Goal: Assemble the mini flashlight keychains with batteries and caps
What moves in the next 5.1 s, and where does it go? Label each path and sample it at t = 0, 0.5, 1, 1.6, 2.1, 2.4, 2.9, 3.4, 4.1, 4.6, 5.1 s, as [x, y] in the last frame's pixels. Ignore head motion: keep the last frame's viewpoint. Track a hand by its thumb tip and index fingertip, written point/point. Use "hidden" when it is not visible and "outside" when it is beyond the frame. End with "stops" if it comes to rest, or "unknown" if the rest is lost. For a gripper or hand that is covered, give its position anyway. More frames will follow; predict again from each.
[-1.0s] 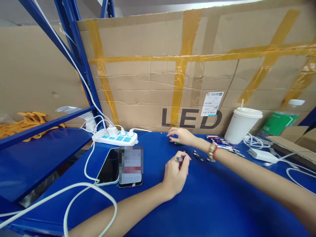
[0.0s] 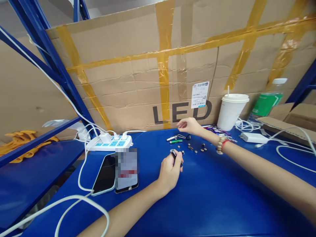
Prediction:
black mini flashlight body: [175, 156] [180, 160] [180, 161] [180, 162] [181, 164] [182, 164] [184, 165] [188, 169] [189, 171] [190, 169] [185, 163]
left hand: [180, 151]/[183, 162] [188, 156]/[187, 171] [188, 157]/[188, 167] [188, 158]/[188, 167] [189, 159]/[189, 168] [189, 160]/[189, 169] [191, 162]/[191, 168] [195, 168]/[194, 176] [197, 172]/[197, 177] [196, 170]/[196, 174] [192, 164]/[188, 168]
right hand: [179, 130]/[176, 128] [196, 148]/[192, 146] [202, 145]/[196, 141] [201, 150]/[199, 140] [205, 144]/[199, 137] [208, 142]/[202, 143] [201, 143]/[198, 143] [197, 161]/[195, 162] [199, 168]/[197, 169] [200, 164]/[197, 165] [207, 150]/[204, 149]

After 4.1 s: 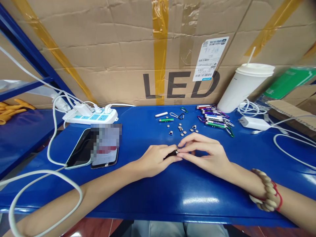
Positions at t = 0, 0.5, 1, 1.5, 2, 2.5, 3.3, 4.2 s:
black mini flashlight body: [171, 154] [172, 152] [169, 145] [169, 145] [171, 149] [172, 148] [173, 150] [173, 151]
silver button battery: hidden hidden [185, 132] [185, 132] [182, 139] [176, 146] hidden hidden
left hand: [179, 156]/[178, 160] [179, 154]/[178, 158] [176, 147]/[170, 151] [176, 146]/[172, 150] [178, 150]/[175, 153] [177, 150]/[173, 156] [176, 151]/[175, 157] [179, 152]/[177, 155]
right hand: [181, 155]/[179, 155] [185, 149]/[181, 150] [198, 132]/[195, 130] [192, 140]/[188, 138] [185, 142]/[181, 142] [183, 150]/[177, 148] [183, 153]/[178, 153] [192, 131]/[190, 131]

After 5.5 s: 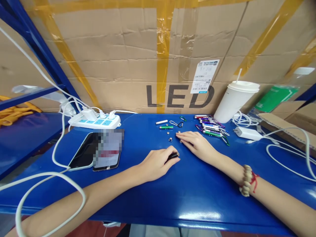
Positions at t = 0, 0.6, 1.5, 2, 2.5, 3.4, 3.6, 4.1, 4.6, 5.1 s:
black mini flashlight body: [172, 156] [171, 157] [179, 155] [185, 149] [188, 160] [179, 148] [177, 148] [179, 149] [180, 147] [181, 147]
left hand: [178, 158]/[177, 158] [178, 159]/[177, 159] [184, 157]/[179, 159] [188, 152]/[182, 149] [189, 163]/[183, 161] [181, 149]/[184, 149] [180, 148]/[181, 146] [181, 149]/[182, 147] [181, 149]/[183, 148] [181, 149]/[184, 151]
right hand: [181, 140]/[174, 136] [182, 138]/[177, 136] [182, 141]/[181, 141] [182, 142]/[177, 140] [181, 142]/[175, 139] [184, 141]/[180, 139] [184, 140]/[180, 138] [184, 142]/[179, 140] [185, 144]/[177, 139] [185, 143]/[180, 144]

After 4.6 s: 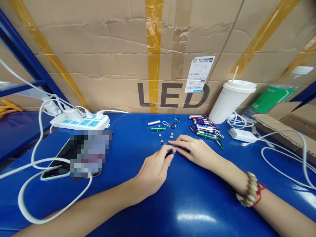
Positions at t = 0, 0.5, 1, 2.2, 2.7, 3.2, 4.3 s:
small metal flashlight end cap: hidden hidden [174, 149] [175, 150] [178, 155] [178, 159] [175, 154]
left hand: [170, 155]/[174, 153] [171, 155]/[174, 156] [170, 154]/[173, 153] [170, 152]/[175, 151] [171, 157]/[176, 156] [171, 160]/[173, 162] [172, 157]/[177, 153]
right hand: [176, 148]/[168, 142] [176, 147]/[171, 147] [175, 148]/[171, 145] [175, 152]/[172, 147] [180, 157]/[180, 160] [177, 161]/[180, 163] [173, 153]/[183, 158]

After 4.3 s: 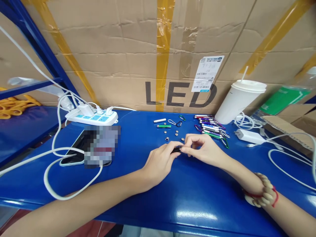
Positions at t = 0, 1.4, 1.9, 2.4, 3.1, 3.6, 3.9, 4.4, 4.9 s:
left hand: [177, 152]/[182, 148] [176, 154]/[176, 156] [176, 152]/[175, 155] [175, 151]/[177, 151] [175, 150]/[181, 148] [174, 148]/[175, 155] [176, 152]/[177, 157] [177, 155]/[180, 156] [178, 155]/[180, 154]
right hand: [179, 148]/[188, 154] [179, 155]/[187, 157] [178, 150]/[188, 154] [177, 149]/[186, 153] [177, 150]/[185, 152] [179, 148]/[177, 144] [182, 152]/[184, 154] [181, 157]/[187, 159] [179, 154]/[187, 157]

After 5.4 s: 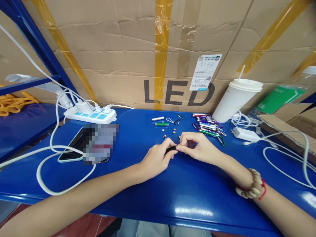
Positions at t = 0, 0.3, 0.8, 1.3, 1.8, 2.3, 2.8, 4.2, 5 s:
black mini flashlight body: [171, 149] [171, 148] [170, 147] [170, 148] [171, 147] [169, 142] [172, 142] [173, 148] [171, 150]
left hand: [175, 150]/[175, 151] [176, 149]/[176, 148] [175, 148]/[179, 146] [174, 148]/[178, 148] [175, 148]/[178, 151] [172, 143]/[176, 146] [173, 143]/[180, 141] [173, 150]/[177, 153] [175, 152]/[174, 154]
right hand: [175, 147]/[184, 151] [175, 145]/[185, 150] [175, 145]/[182, 146] [179, 143]/[179, 145] [180, 145]/[181, 150] [182, 144]/[176, 139] [180, 146]/[179, 145] [178, 151]/[182, 153] [174, 151]/[184, 152]

